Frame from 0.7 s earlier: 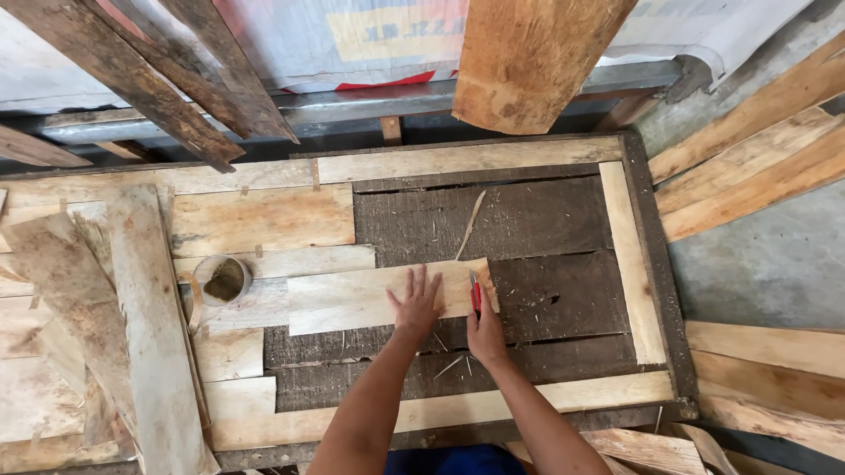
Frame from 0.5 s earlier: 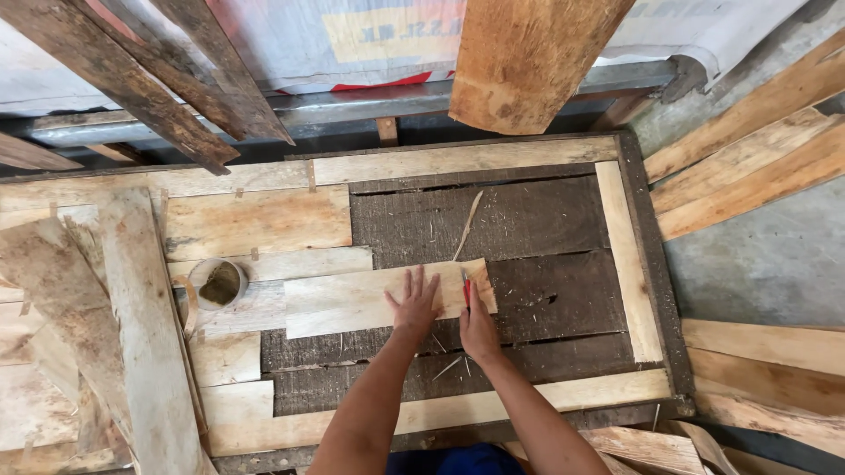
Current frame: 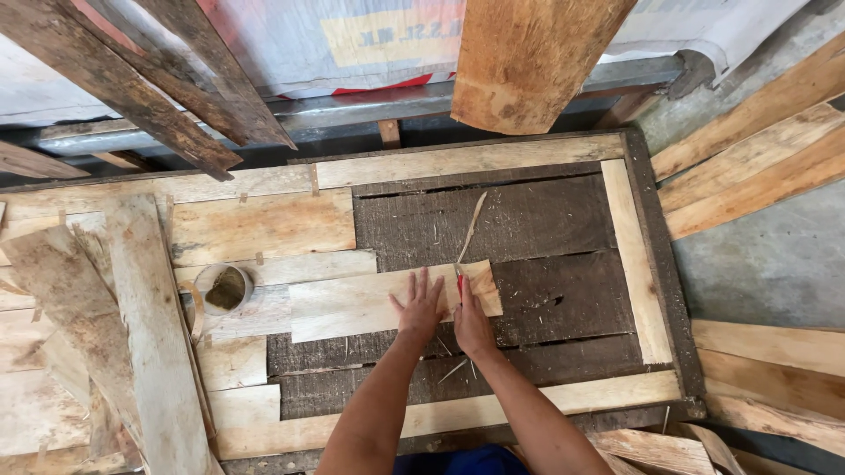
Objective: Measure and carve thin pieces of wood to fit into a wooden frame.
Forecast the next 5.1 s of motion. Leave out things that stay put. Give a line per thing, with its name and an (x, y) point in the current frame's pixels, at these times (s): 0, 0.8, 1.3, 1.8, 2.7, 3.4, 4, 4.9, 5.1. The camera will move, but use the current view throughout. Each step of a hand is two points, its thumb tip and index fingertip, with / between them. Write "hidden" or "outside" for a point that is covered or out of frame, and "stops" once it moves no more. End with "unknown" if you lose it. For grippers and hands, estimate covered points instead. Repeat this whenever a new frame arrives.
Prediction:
red utility knife: (461, 284) (459, 276) (458, 277) (458, 276) (459, 284) (462, 302) (465, 325) (462, 284) (462, 283)
right hand: (457, 306)/(468, 273) (458, 308)/(467, 270) (454, 310)/(465, 272) (455, 310)/(465, 273) (457, 317)/(466, 281) (458, 338)/(469, 298) (461, 365)/(473, 325) (460, 303)/(468, 270) (461, 304)/(468, 271)

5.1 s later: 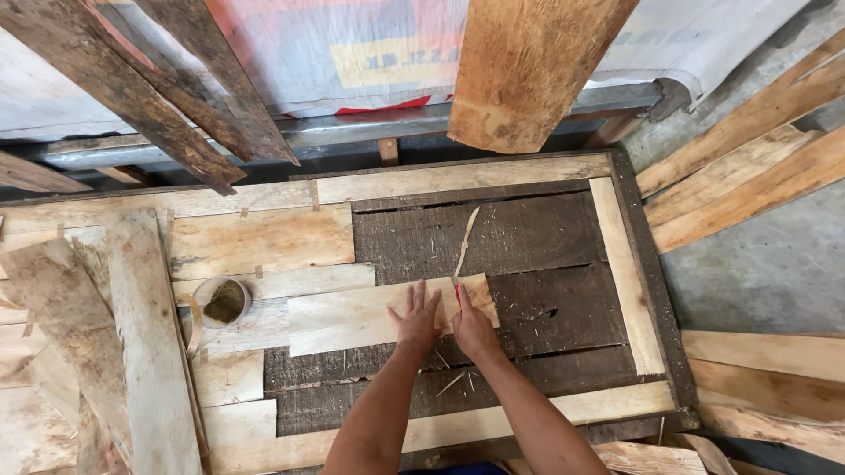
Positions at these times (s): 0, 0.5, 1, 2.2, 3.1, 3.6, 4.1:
red utility knife: (458, 294) (455, 290) (456, 298) (463, 309) (456, 289) (460, 309) (463, 339)
right hand: (457, 314)/(464, 282) (455, 316)/(461, 282) (456, 328)/(464, 294) (463, 331)/(473, 298) (455, 319)/(463, 286) (458, 345)/(465, 307) (459, 375)/(471, 332)

